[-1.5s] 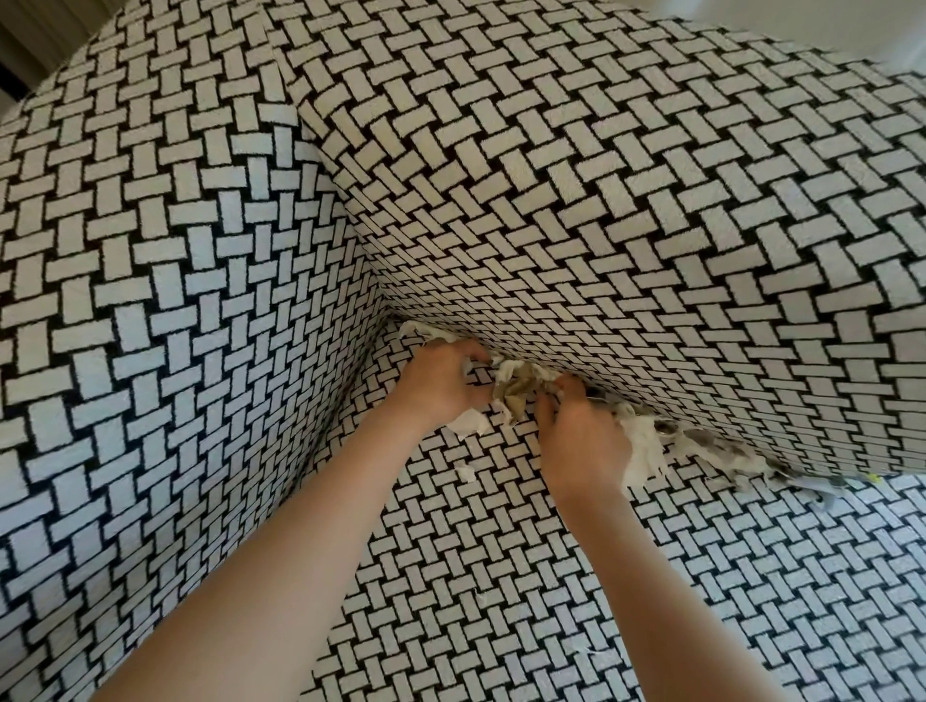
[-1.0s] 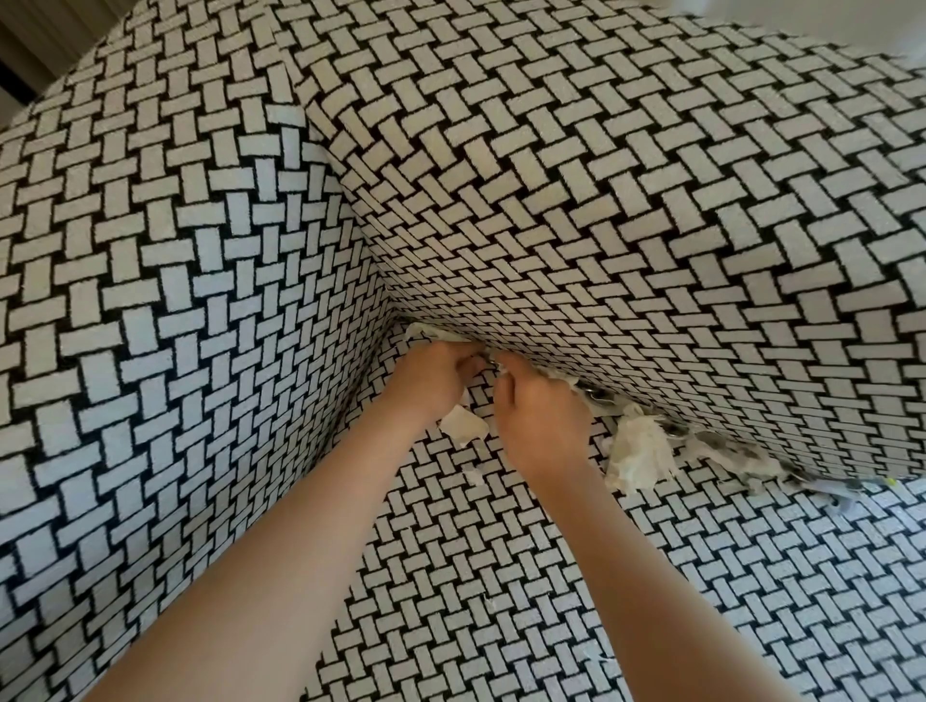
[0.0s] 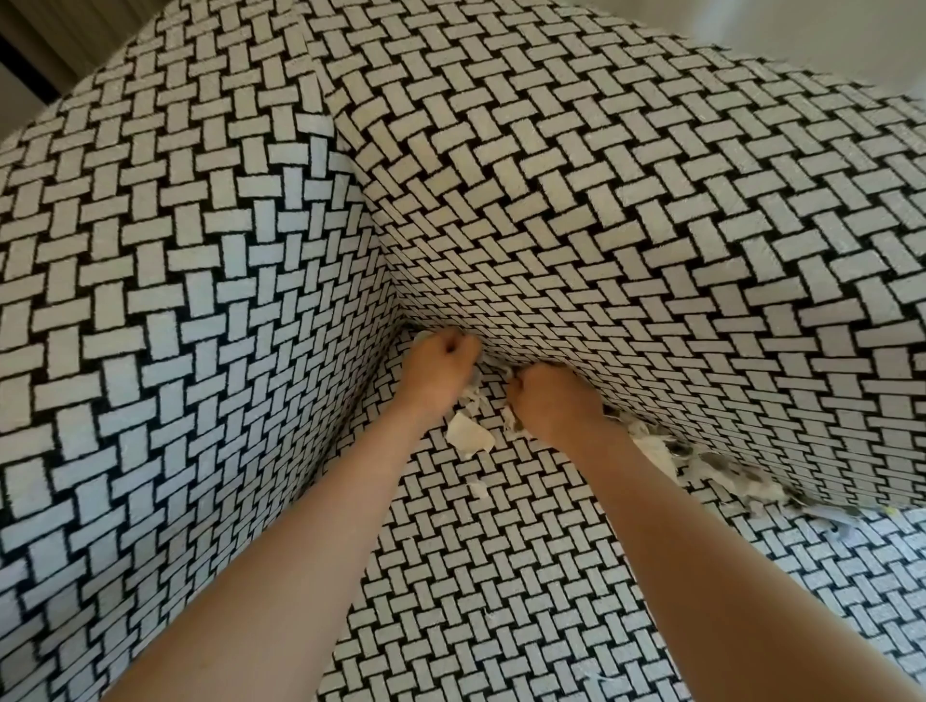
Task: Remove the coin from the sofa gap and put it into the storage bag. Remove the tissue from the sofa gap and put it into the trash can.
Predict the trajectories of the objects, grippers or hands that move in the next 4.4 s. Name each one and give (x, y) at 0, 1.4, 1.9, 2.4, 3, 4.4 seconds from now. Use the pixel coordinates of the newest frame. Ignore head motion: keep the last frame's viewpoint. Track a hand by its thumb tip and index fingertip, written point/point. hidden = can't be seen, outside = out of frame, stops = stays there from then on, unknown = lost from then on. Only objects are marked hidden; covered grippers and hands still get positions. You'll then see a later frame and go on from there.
left hand: (470, 335)/(475, 362) outside outside outside (315, 538)/(307, 526) (393, 398)/(396, 389)
right hand: (513, 376)/(520, 395) outside outside outside (392, 503)/(386, 475) (388, 358)/(431, 327)

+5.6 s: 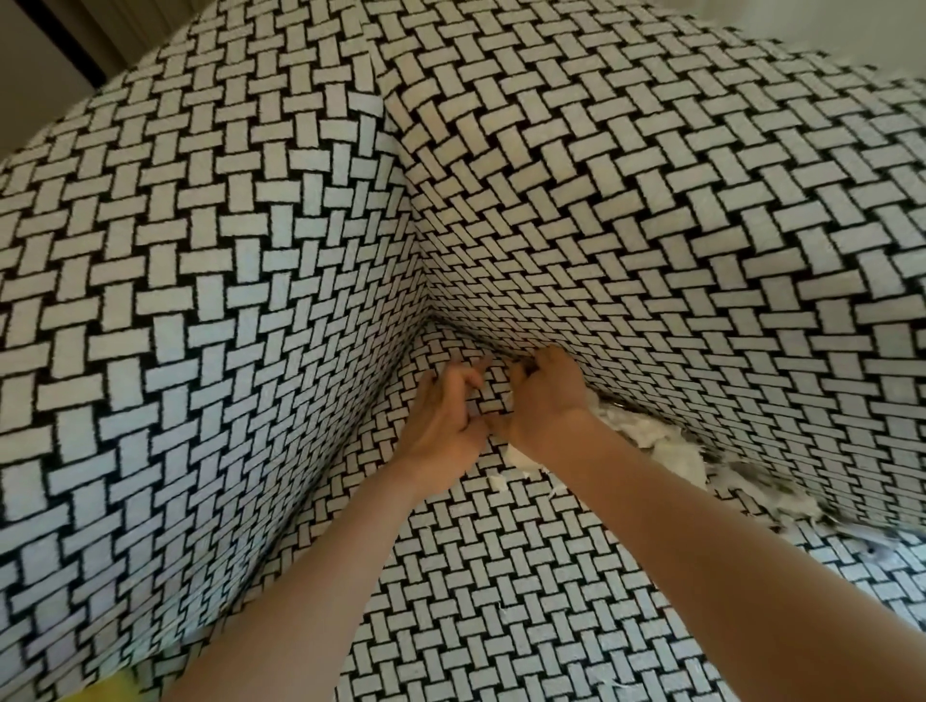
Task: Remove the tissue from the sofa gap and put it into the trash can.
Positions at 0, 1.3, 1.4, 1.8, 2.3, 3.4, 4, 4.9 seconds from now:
bunch of white tissue scraps: (524, 456) (580, 445) (568, 441) (492, 415) (440, 436) (449, 444) (438, 463) (404, 508)
left hand: (485, 412)/(480, 387) (539, 457)/(560, 435) (524, 455)/(560, 434) (475, 403)/(487, 398) (446, 428)/(455, 409) (486, 416)/(479, 410) (454, 427)/(449, 416) (389, 490)/(393, 484)
right hand: (473, 375)/(509, 340) (619, 458)/(615, 414) (606, 464)/(601, 413) (549, 420)/(567, 369) (529, 440)/(512, 409) (606, 419)/(601, 420) (578, 462)/(577, 449) (513, 509)/(483, 513)

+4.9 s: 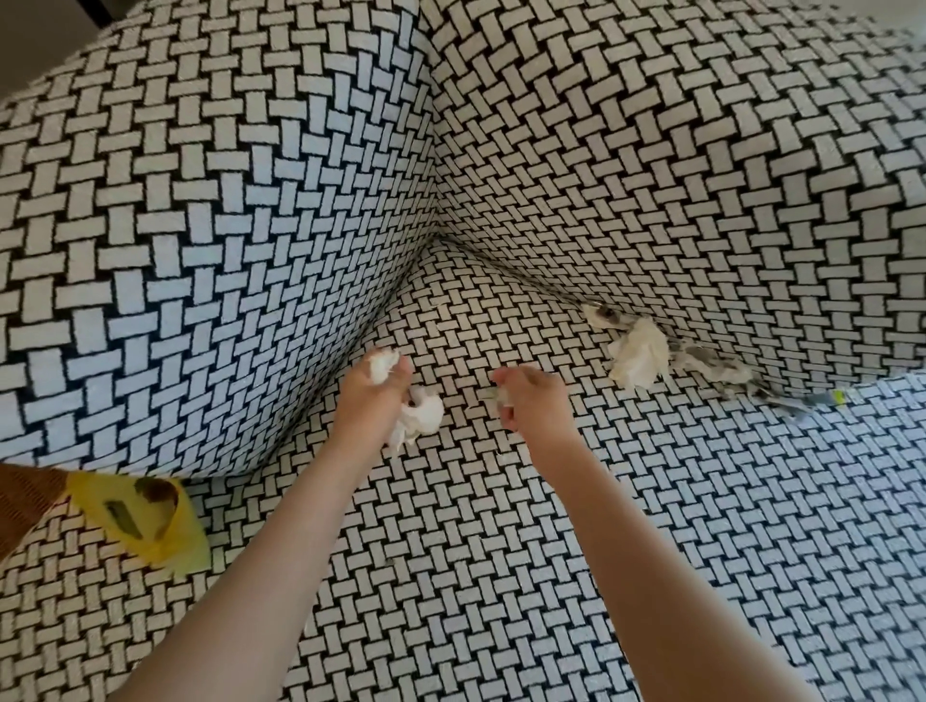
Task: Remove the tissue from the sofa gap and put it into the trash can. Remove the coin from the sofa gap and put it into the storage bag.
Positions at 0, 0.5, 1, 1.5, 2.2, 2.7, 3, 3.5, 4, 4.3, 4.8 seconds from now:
bunch of white tissue scraps: (409, 405) (430, 445) (505, 464) (435, 494) outside outside outside outside outside outside hidden
left hand: (408, 353)/(410, 354) (437, 393)/(432, 393) (494, 461)/(501, 461) (424, 445)/(428, 445) outside outside outside outside (306, 545)/(318, 530) (543, 441)/(565, 427) (619, 331)/(613, 315)
right hand: (509, 377)/(484, 381) (495, 399)/(478, 392) (546, 433)/(543, 412) (447, 468)/(436, 446) outside outside outside outside (407, 489)/(363, 476) (628, 430)/(586, 418) (674, 364)/(665, 347)

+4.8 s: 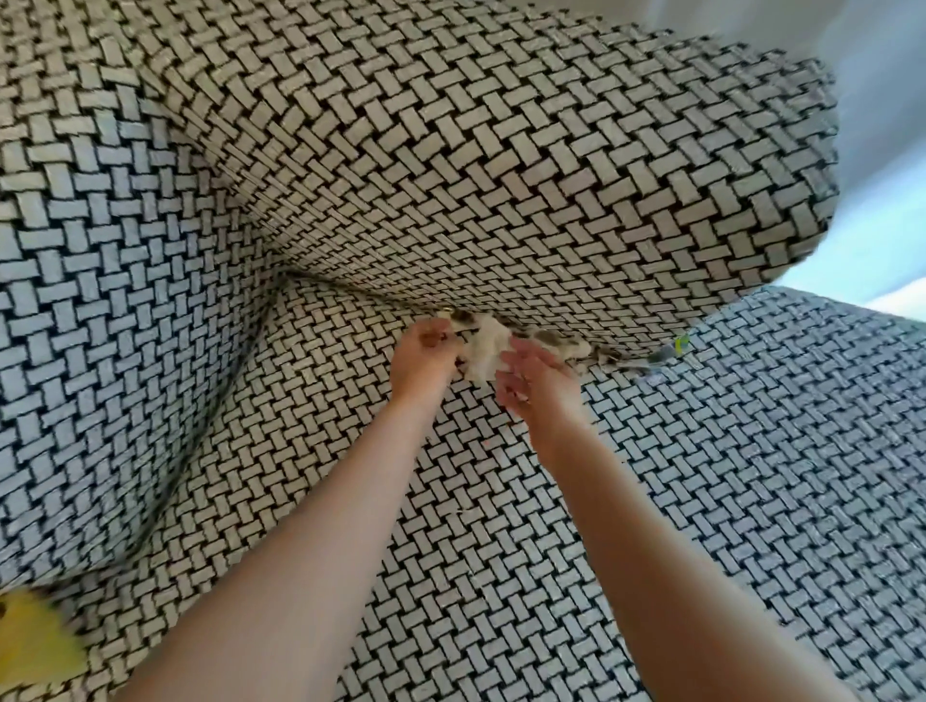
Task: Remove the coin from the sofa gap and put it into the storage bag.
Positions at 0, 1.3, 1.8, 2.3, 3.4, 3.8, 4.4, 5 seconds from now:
small bunch of coins: hidden hidden (461, 313) hidden hidden hidden hidden (402, 485)
crumpled white tissue: (486, 349) (486, 349) (480, 366) (460, 322) (486, 344) (479, 355) (471, 359) (471, 359)
left hand: (457, 335)/(453, 320) (456, 310)/(450, 308) (452, 311)/(473, 300) (525, 333)/(534, 331) (489, 348)/(501, 359) (466, 375)/(483, 372) (433, 456)/(448, 429) (349, 457)/(386, 442)
right hand: (511, 356)/(501, 341) (507, 327)/(494, 312) (511, 344)/(513, 336) (561, 379)/(548, 365) (514, 359)/(528, 375) (544, 362)/(526, 371) (518, 404)/(507, 412) (415, 439)/(378, 444)

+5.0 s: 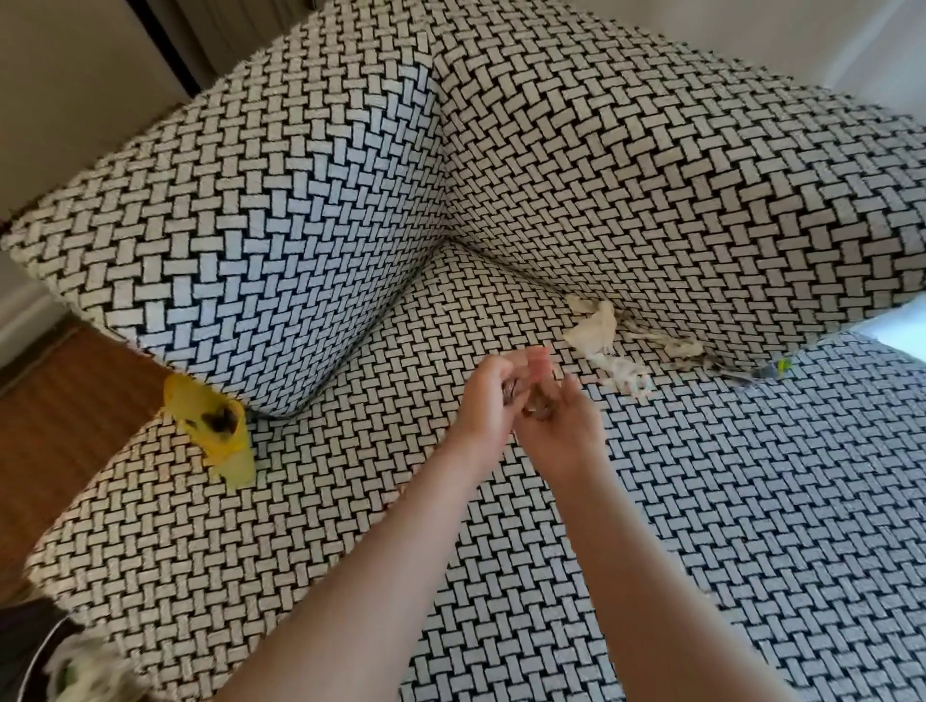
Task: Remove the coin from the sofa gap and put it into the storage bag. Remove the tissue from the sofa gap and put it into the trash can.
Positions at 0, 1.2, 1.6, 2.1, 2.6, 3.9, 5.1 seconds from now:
yellow storage bag: (213, 427) (231, 424) (231, 424) (226, 434) stops
small bunch of coins: (537, 404) (224, 417) (199, 428) hidden hidden hidden hidden
crumpled white tissue: (593, 331) (593, 331) (593, 331) (593, 331) (593, 331) (593, 331) (578, 296)
left hand: (517, 362)/(552, 355) (180, 412)/(166, 398) (169, 413)/(165, 397) (395, 401)/(405, 395) (538, 446)/(537, 415) (613, 367)/(608, 360) (588, 293)/(584, 289)
right hand: (555, 371)/(528, 366) (197, 397)/(193, 404) (211, 395)/(223, 415) (405, 384)/(404, 372) (558, 451)/(560, 425) (603, 366)/(595, 362) (613, 312)/(603, 309)

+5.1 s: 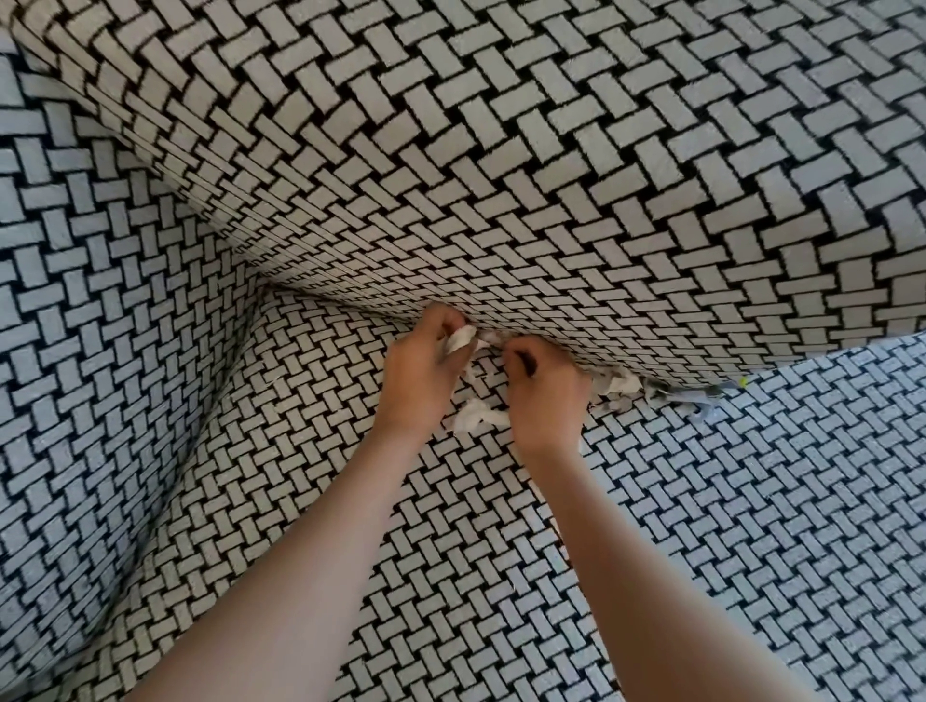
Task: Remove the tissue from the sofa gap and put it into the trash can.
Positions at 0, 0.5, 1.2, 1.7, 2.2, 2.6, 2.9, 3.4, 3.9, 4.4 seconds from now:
crumpled white tissue: (463, 344) (455, 353) (425, 403) (419, 407) (409, 399) (397, 399) (378, 403) (435, 414) (477, 418) (514, 424)
left hand: (476, 335)/(468, 332) (441, 367)/(479, 332) (419, 326)/(423, 332) (407, 336)/(426, 343) (419, 331)/(414, 343) (406, 337)/(403, 349) (395, 338)/(393, 353) (454, 350)/(441, 343) (498, 350)/(488, 363) (532, 360)/(529, 368)
right hand: (516, 349)/(505, 343) (493, 325)/(496, 332) (461, 400)/(467, 351) (431, 404)/(423, 390) (438, 369)/(443, 334) (413, 361)/(412, 328) (415, 349)/(437, 340) (488, 386)/(508, 352) (572, 414)/(583, 384) (638, 403)/(617, 381)

